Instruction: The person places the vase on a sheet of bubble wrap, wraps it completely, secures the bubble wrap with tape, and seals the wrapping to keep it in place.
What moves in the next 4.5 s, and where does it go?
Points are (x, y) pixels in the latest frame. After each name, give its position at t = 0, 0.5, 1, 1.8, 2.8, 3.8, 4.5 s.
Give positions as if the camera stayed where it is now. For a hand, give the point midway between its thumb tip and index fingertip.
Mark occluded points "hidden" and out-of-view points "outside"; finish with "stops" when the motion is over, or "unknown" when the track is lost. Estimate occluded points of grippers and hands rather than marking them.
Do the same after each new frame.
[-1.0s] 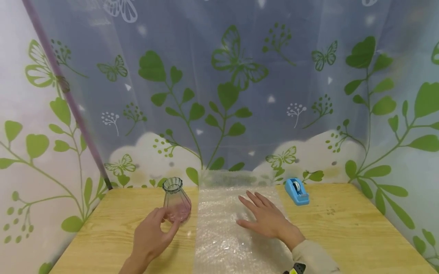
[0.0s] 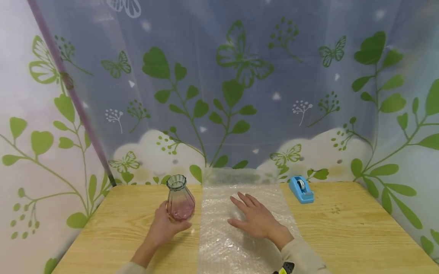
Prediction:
pink and blue glass vase: (180, 198) (180, 198) (180, 197) (180, 197) (182, 191) (217, 196) (232, 208)
left hand: (183, 207) (182, 205) (182, 203) (182, 202) (186, 195) (210, 197) (220, 203)

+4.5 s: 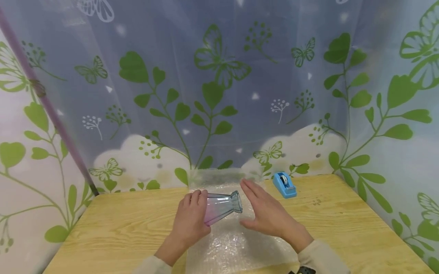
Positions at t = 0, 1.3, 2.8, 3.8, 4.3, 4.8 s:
pink and blue glass vase: (217, 208) (233, 219) (241, 220) (244, 225) (243, 232) (243, 237)
left hand: (206, 204) (224, 213) (225, 216) (227, 218) (231, 229) (231, 236)
right hand: (240, 198) (238, 214) (239, 215) (239, 221) (240, 227) (239, 233)

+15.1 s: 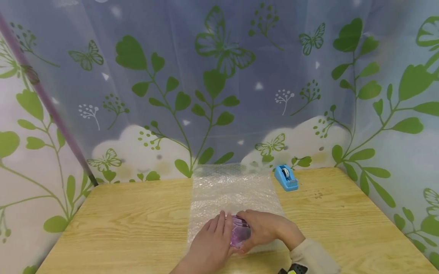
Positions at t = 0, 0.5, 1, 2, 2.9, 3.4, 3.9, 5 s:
sheet of bubble wrap: (237, 209) (236, 209) (236, 209) (235, 212) (234, 212) (233, 212) (233, 212) (237, 218)
right hand: (236, 229) (235, 228) (237, 226) (238, 227) (231, 243) (239, 224) (238, 212) (237, 226)

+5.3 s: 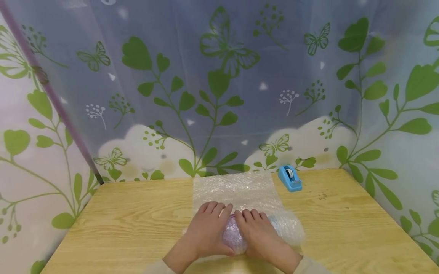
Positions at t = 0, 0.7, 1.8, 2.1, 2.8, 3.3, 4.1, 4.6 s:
sheet of bubble wrap: (240, 218) (240, 218) (241, 225) (242, 223) (241, 221) (241, 225) stops
left hand: (232, 224) (230, 230) (233, 238) (234, 236) (232, 235) (233, 237) (230, 229) (230, 234)
right hand: (238, 226) (237, 232) (242, 238) (242, 226) (241, 224) (240, 230) stops

